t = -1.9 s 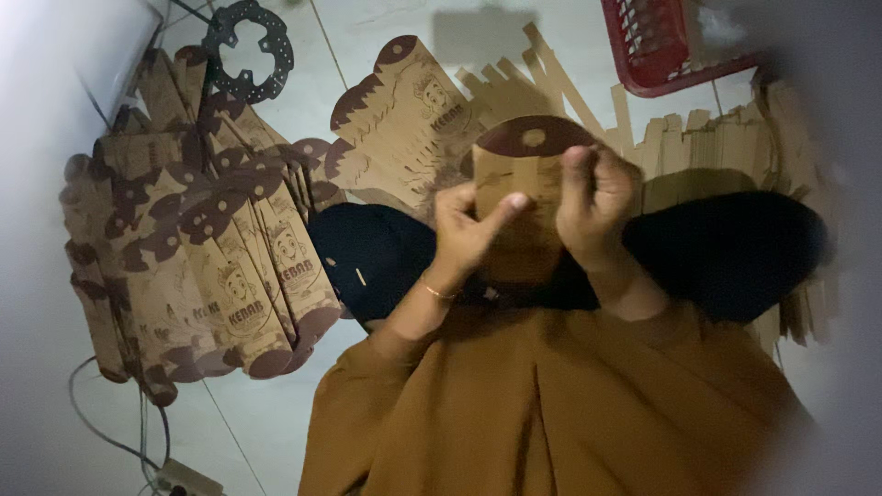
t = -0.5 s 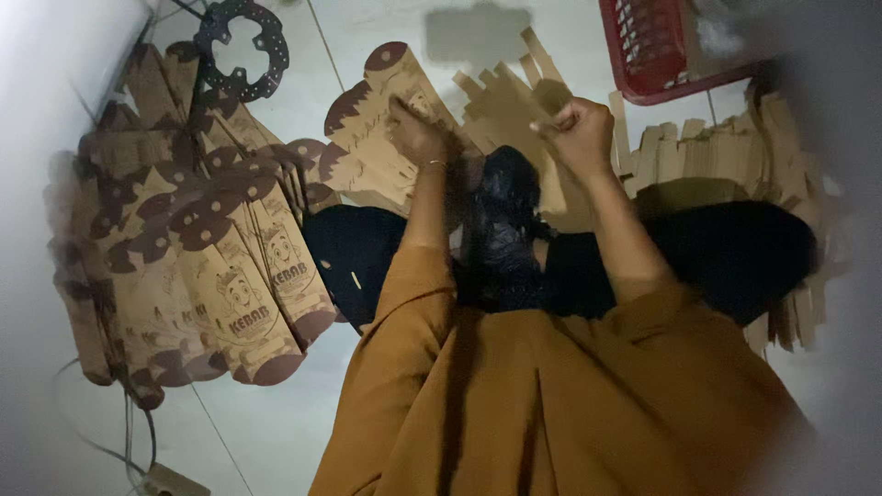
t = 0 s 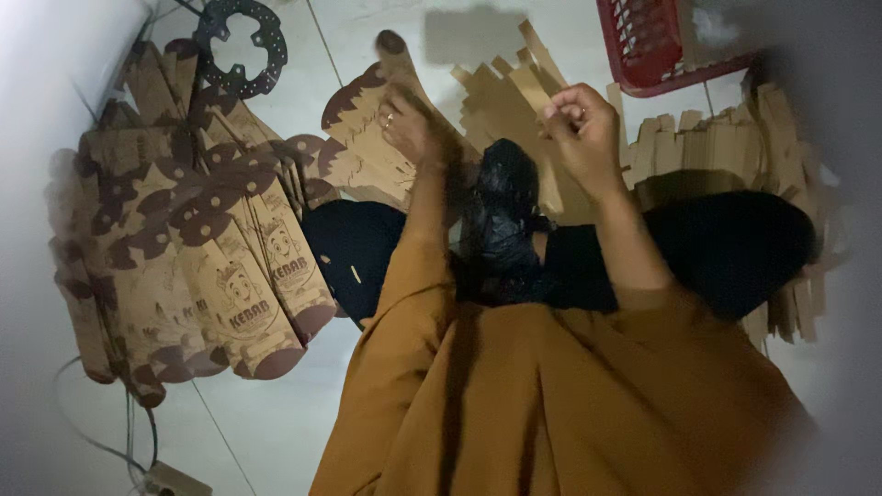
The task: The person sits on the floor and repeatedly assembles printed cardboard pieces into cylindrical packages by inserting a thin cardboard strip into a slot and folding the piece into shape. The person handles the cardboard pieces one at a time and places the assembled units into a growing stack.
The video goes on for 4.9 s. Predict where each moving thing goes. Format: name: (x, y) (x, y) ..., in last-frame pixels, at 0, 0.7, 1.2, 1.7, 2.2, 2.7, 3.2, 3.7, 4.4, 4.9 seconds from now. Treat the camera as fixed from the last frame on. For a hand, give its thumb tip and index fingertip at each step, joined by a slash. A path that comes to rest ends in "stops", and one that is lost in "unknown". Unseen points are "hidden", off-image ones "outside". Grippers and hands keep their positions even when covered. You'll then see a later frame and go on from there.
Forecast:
printed kebab cardboard sleeve: (423, 110) (475, 149) (482, 196) (479, 228) (499, 235) (480, 206) (508, 230) (514, 219) (215, 290) (231, 308)
thin cardboard strip: (543, 124) (514, 167) (488, 205) (493, 232) (435, 125) (521, 205) (499, 113) (514, 167) hidden hidden
left hand: (429, 126)/(389, 96) (465, 192)/(435, 153) (467, 231)/(474, 198) (475, 240)/(485, 208) (470, 264)/(470, 201) (477, 253)/(443, 152) (498, 182)/(495, 177) (504, 192)/(504, 189) (214, 263)/(159, 276) (468, 123)/(426, 110)
right hand: (545, 110)/(549, 110) (516, 153)/(513, 158) (536, 174)/(528, 172) (525, 182)/(531, 143) (549, 239)/(567, 238) (533, 205)/(548, 194) (534, 163)/(549, 195) (559, 175)/(547, 197) (512, 130)/(521, 129) (546, 110)/(550, 112)

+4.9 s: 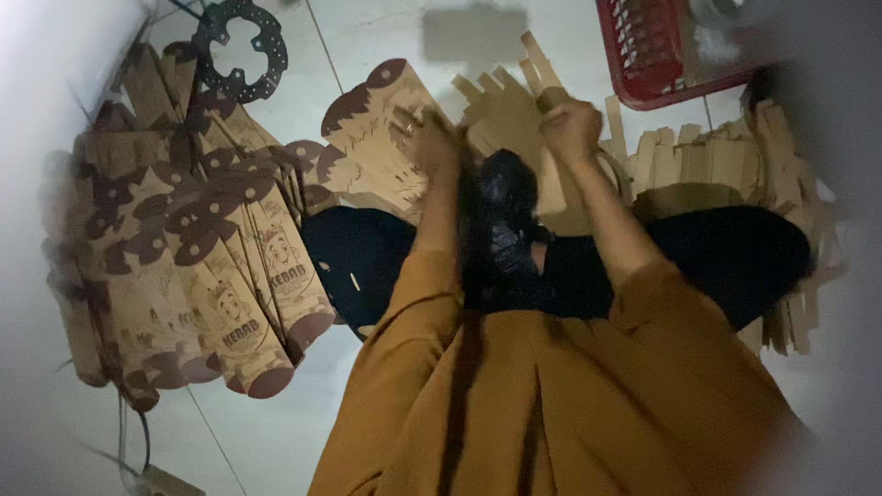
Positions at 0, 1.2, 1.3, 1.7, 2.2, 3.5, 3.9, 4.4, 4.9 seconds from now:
printed kebab cardboard sleeve: (427, 131) (514, 246) (501, 240) (488, 227) (488, 212) (525, 223) (387, 211) (243, 319) (243, 319)
thin cardboard strip: (551, 152) (519, 259) (526, 179) (486, 245) (533, 236) (519, 174) hidden hidden hidden
left hand: (469, 129)/(427, 116) (480, 255)/(482, 205) (481, 250)/(495, 224) (471, 247)/(482, 199) (485, 264)/(468, 181) (515, 201)/(509, 199) (349, 198)/(353, 206) (399, 160)/(380, 161) (449, 143)/(398, 111)
right hand: (546, 117)/(551, 119) (547, 159)/(551, 176) (559, 146)/(560, 153) (538, 184)/(547, 179) (592, 174)/(591, 159) (558, 178)/(551, 199) (461, 260)/(467, 264) (508, 137)/(511, 136) (546, 101)/(553, 115)

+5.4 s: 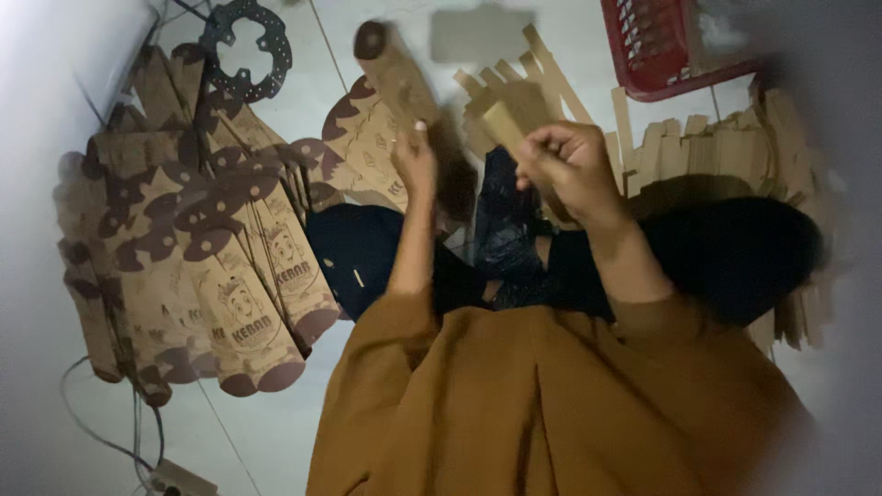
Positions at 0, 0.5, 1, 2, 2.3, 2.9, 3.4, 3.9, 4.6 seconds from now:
printed kebab cardboard sleeve: (411, 110) (496, 184) (481, 216) (480, 197) (510, 212) (520, 229) (435, 163) (430, 157) (417, 147)
thin cardboard strip: (528, 158) (503, 197) (491, 234) (526, 195) (560, 85) (493, 142) hidden hidden hidden
left hand: (424, 124)/(414, 124) (473, 216)/(470, 188) (474, 231)/(484, 200) (481, 232)/(444, 137) (491, 248)/(509, 192) (499, 166)/(499, 158) (405, 153)/(416, 132) (459, 186)/(435, 157) (424, 166)/(378, 152)
right hand: (520, 141)/(517, 146) (536, 174)/(521, 166) (533, 175)/(540, 145) (535, 203)/(549, 198) (529, 162)/(530, 161) (533, 168)/(546, 194) (496, 238)/(489, 231) (523, 116)/(540, 80) (705, 24)/(729, 13)

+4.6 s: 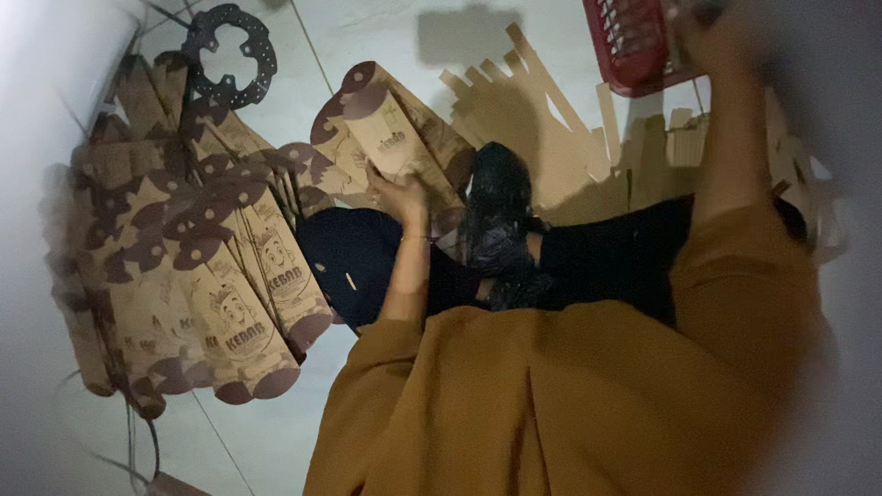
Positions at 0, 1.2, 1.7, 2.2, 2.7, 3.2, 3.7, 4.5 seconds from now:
printed kebab cardboard sleeve: (402, 154) (414, 159) (412, 160) (411, 160) (413, 162) (416, 164) (420, 165) (410, 155)
left hand: (412, 172)/(365, 159) (439, 134)/(378, 109) (427, 132)/(372, 105) (411, 144)/(367, 112) (412, 145)/(370, 111) (415, 145)/(375, 111) (415, 147)/(376, 114) (411, 133)/(380, 92)
right hand: (683, 22)/(706, 10) (439, 130)/(415, 92) (428, 135)/(410, 91) (427, 117)/(401, 98) (429, 131)/(427, 122) (436, 137)/(416, 121) (435, 131)/(412, 111) (641, 127)/(645, 107)

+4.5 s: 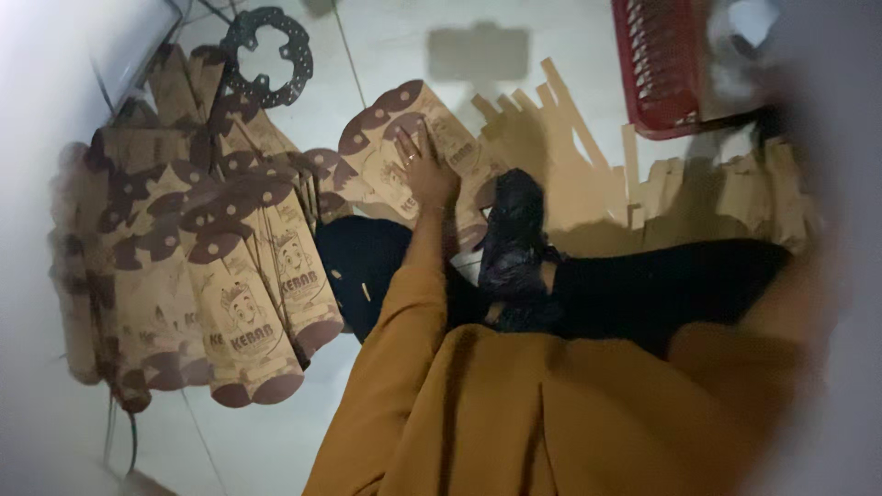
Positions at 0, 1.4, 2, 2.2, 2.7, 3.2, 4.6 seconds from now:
printed kebab cardboard sleeve: (438, 179) (479, 238) (466, 249) (483, 258) (445, 175) hidden hidden
stack of flat kebab sleeves: (397, 158) (397, 158) (397, 158) (397, 158) (397, 158) (397, 158) (427, 162)
heap of kebab sleeves: (189, 237) (189, 237) (189, 237) (189, 237) (189, 237) (185, 242) (196, 261)
left hand: (442, 158)/(420, 116) (452, 241)/(475, 220) (405, 241)/(397, 231) (479, 257)/(477, 252) (454, 280)/(412, 217) (284, 252)/(227, 237) (424, 167)/(373, 205)
right hand: (660, 182)/(665, 165) (501, 246)/(511, 242) (544, 266)/(536, 244) (533, 260)/(541, 249) (510, 232)/(504, 190) (509, 232)/(522, 163) (547, 153)/(545, 143)

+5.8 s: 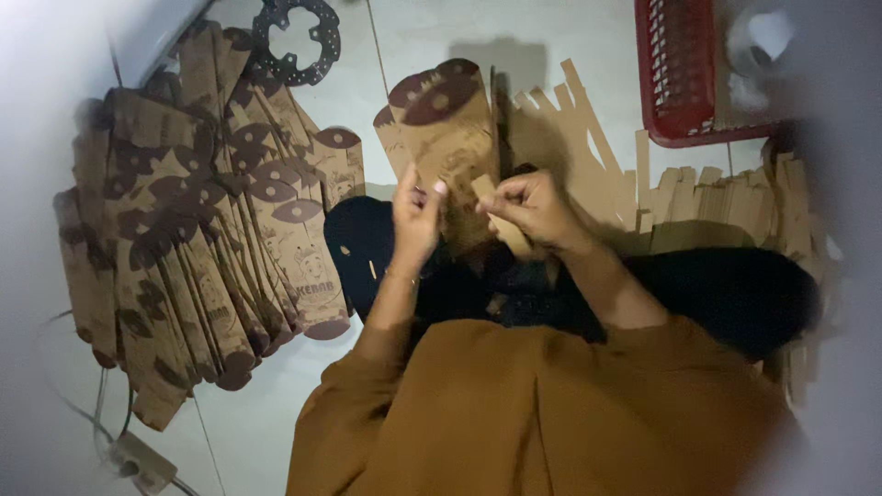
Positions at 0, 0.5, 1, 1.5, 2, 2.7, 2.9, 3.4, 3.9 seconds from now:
printed kebab cardboard sleeve: (455, 165) (509, 210) (520, 262) (495, 237) (509, 231) (540, 245) (546, 250) (421, 202) (247, 268)
thin cardboard strip: (503, 220) (541, 248) (556, 189) (518, 226) (482, 104) (529, 152) (517, 158) hidden hidden
left hand: (441, 187)/(423, 160) (471, 233)/(482, 198) (487, 266)/(508, 224) (466, 272)/(487, 204) (491, 264)/(479, 178) (525, 216)/(524, 206) (502, 198)/(503, 187) (388, 192)/(390, 187) (327, 205)/(272, 187)
right hand: (487, 200)/(485, 210) (511, 204)/(507, 214) (593, 137)/(575, 147) (632, 129)/(649, 85) (543, 197)/(549, 202) (571, 189)/(568, 213) (553, 203)/(566, 233) (475, 274)/(468, 262) (552, 154)/(557, 140)

